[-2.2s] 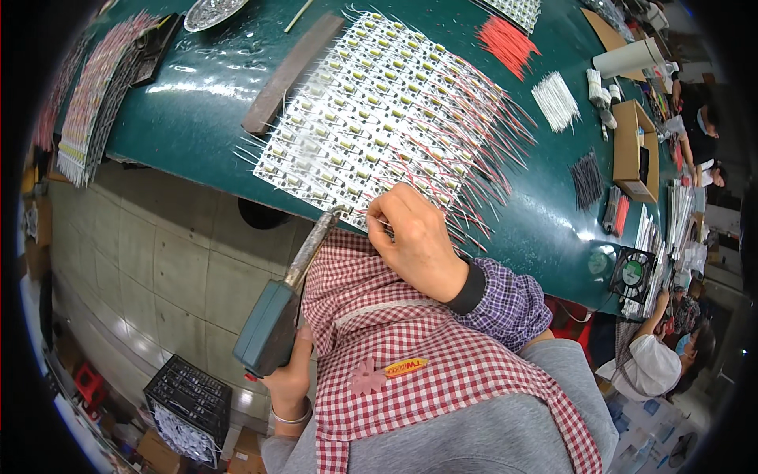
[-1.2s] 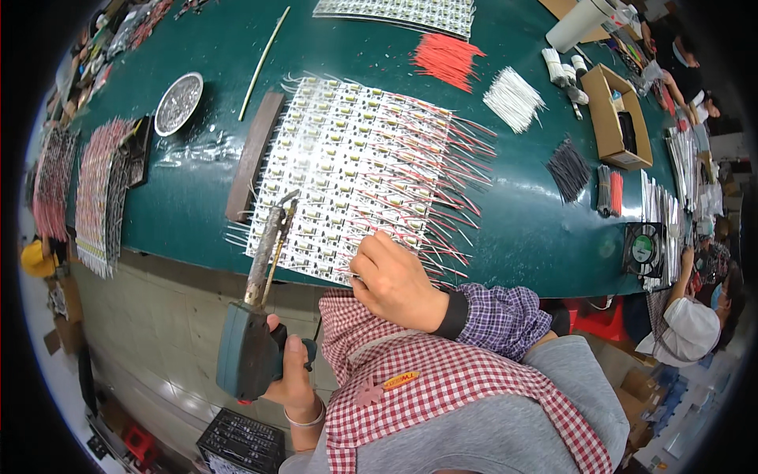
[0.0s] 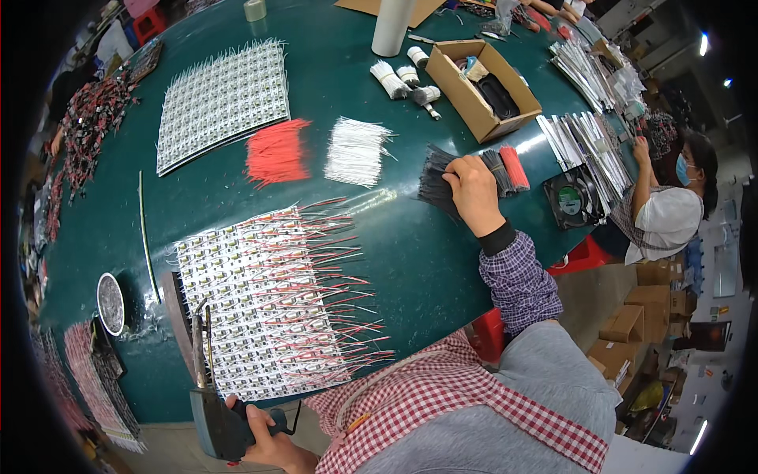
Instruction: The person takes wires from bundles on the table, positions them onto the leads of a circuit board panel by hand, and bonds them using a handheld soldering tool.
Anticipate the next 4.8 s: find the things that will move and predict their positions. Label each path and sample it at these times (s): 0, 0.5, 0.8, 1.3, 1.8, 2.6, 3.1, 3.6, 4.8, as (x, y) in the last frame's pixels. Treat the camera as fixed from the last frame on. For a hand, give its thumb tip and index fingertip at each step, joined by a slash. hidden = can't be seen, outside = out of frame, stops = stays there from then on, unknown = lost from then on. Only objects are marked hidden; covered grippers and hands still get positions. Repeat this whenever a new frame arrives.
green soldering gun: (211, 411) (211, 403) (213, 407) (216, 408) (196, 329) (223, 307) (220, 301) (216, 314) (227, 323)
small bunch of black wires: hidden (449, 171) (441, 171) (387, 180) (250, 231) (257, 232) (257, 231) (257, 231) (261, 245)
left hand: (243, 404)/(226, 396) (242, 398)/(226, 389) (247, 402)/(228, 394) (250, 406)/(221, 398) (227, 351)/(193, 330) (245, 326)/(229, 321) (237, 321)/(229, 318) (238, 332)/(224, 328) (245, 339)/(234, 336)
right hand: (447, 175)/(451, 173) (451, 171)/(450, 165) (451, 173)/(445, 167) (407, 187)/(407, 187) (271, 231)/(253, 226) (270, 241)/(252, 231) (269, 242)/(251, 230) (270, 241)/(252, 230) (273, 254)/(254, 242)

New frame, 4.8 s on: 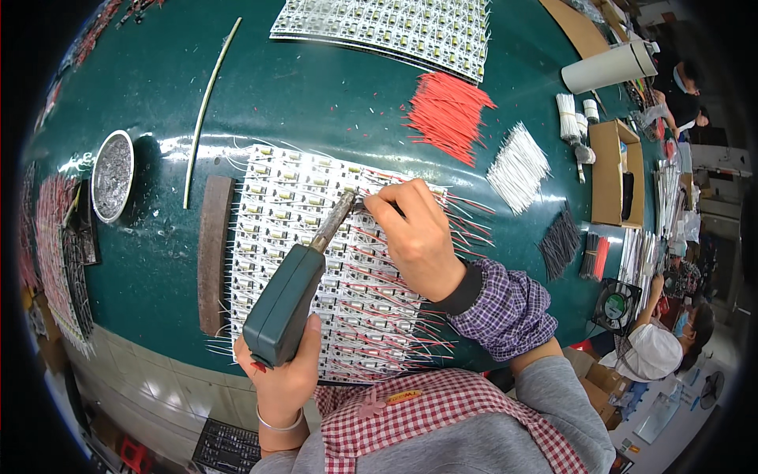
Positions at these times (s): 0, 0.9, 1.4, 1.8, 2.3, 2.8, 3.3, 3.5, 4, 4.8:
green soldering gun: (293, 284) (278, 297) (284, 307) (294, 305) (283, 310) (274, 325) (291, 323) (295, 322) (278, 330) (289, 340)
small bunch of black wires: (379, 205) (378, 203) (378, 221) (377, 224) (376, 222) (377, 232) (371, 240) (372, 240) (370, 239) (368, 256)
left hand: (314, 317)/(296, 305) (308, 329)/(280, 307) (309, 337)/(282, 322) (313, 334)/(293, 324) (306, 340)/(285, 328) (306, 354)/(274, 330) (311, 351)/(290, 341) (312, 349)/(296, 341) (305, 355)/(286, 343) (311, 365)/(292, 357)
right hand: (387, 223)/(374, 199) (386, 220)/(375, 197) (385, 241)/(372, 218) (384, 242)/(370, 218) (385, 239)/(368, 216) (385, 250)/(373, 225) (379, 259)/(365, 234) (379, 259)/(365, 236) (378, 257)/(363, 237) (380, 272)/(362, 253)

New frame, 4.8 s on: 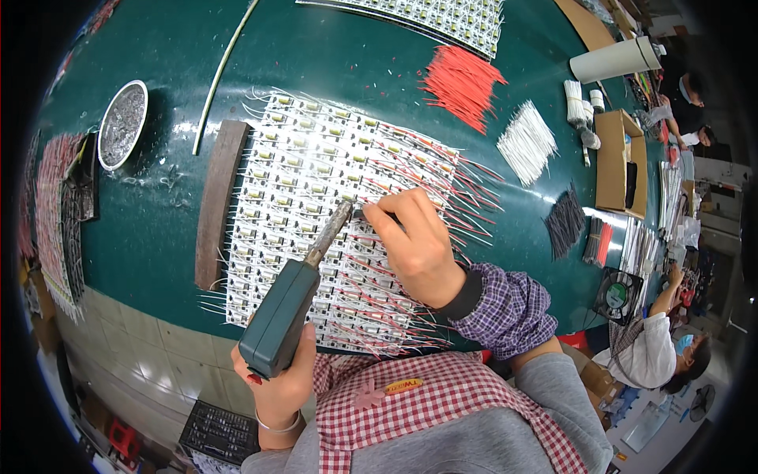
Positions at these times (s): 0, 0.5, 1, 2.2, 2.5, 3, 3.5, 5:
green soldering gun: (288, 299) (296, 294) (272, 311) (292, 310) (272, 324) (274, 330) (287, 330) (279, 343)
small bunch of black wires: (378, 212) (377, 213) (377, 214) (370, 230) (369, 230) (367, 247) (367, 249) (364, 262)
left hand: (309, 328)/(290, 318) (309, 327)/(296, 319) (300, 337)/(276, 320) (307, 343)/(293, 331) (299, 347)/(282, 337) (299, 353)/(281, 342) (303, 355)/(288, 342) (302, 365)/(286, 356)
right hand: (389, 231)/(372, 207) (388, 232)/(370, 206) (385, 233)/(374, 208) (379, 250)/(365, 226) (379, 249)/(366, 225) (378, 266)/(364, 242) (377, 266)/(360, 246) (375, 280)/(356, 261)

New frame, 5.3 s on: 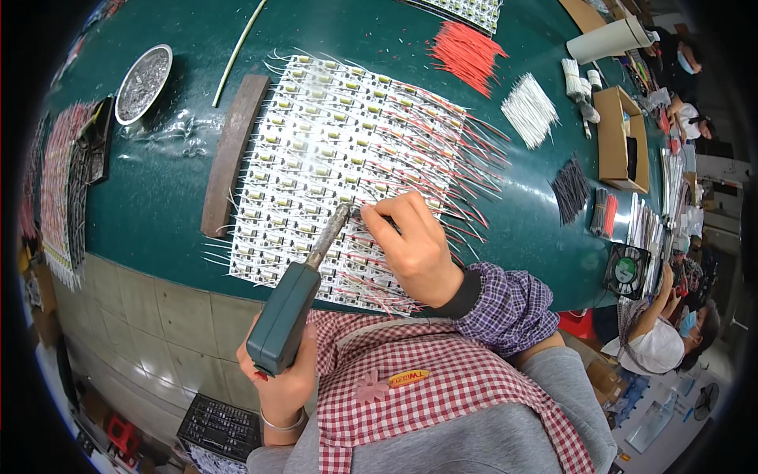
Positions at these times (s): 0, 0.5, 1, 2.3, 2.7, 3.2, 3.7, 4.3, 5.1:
green soldering gun: (291, 299) (291, 302) (281, 314) (267, 327) (271, 327) (287, 328) (293, 325) (277, 338) (289, 338)
small bunch of black wires: (374, 214) (375, 214) (375, 218) (371, 229) (371, 241) (364, 247) (363, 247) (364, 246) (361, 263)
left hand: (309, 327)/(292, 316) (312, 331)/(298, 320) (308, 335)/(290, 327) (294, 349)/(276, 333) (299, 349)/(285, 339) (310, 354)/(295, 347) (311, 352)/(298, 346) (303, 358)/(286, 347) (312, 366)/(295, 358)
right hand: (387, 233)/(368, 209) (384, 233)/(368, 208) (385, 238)/(371, 213) (377, 249)/(366, 226) (383, 258)/(367, 238) (378, 262)/(356, 245) (373, 264)/(356, 244) (372, 264)/(360, 245) (375, 276)/(352, 262)

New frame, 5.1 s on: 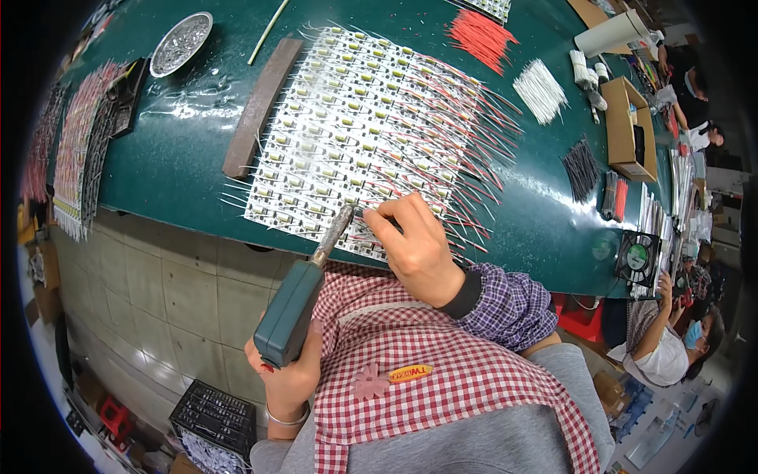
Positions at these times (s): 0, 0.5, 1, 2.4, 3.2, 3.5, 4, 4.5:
green soldering gun: (296, 294) (296, 295) (286, 304) (282, 323) (287, 329) (292, 327) (282, 334) (157, 374)
small bunch of black wires: (378, 216) (377, 216) (377, 215) (371, 233) (368, 248) (369, 248) (366, 247) hidden
left hand: (317, 326)/(300, 316) (317, 327)/(302, 319) (311, 330)/(293, 318) (308, 343)/(293, 333) (310, 351)/(292, 342) (312, 350)/(296, 343) (307, 357)/(289, 343) (189, 379)/(150, 370)
right hand: (391, 232)/(369, 211) (384, 235)/(373, 212) (385, 237)/(374, 212) (381, 243)/(362, 228) (379, 262)/(359, 246) stops

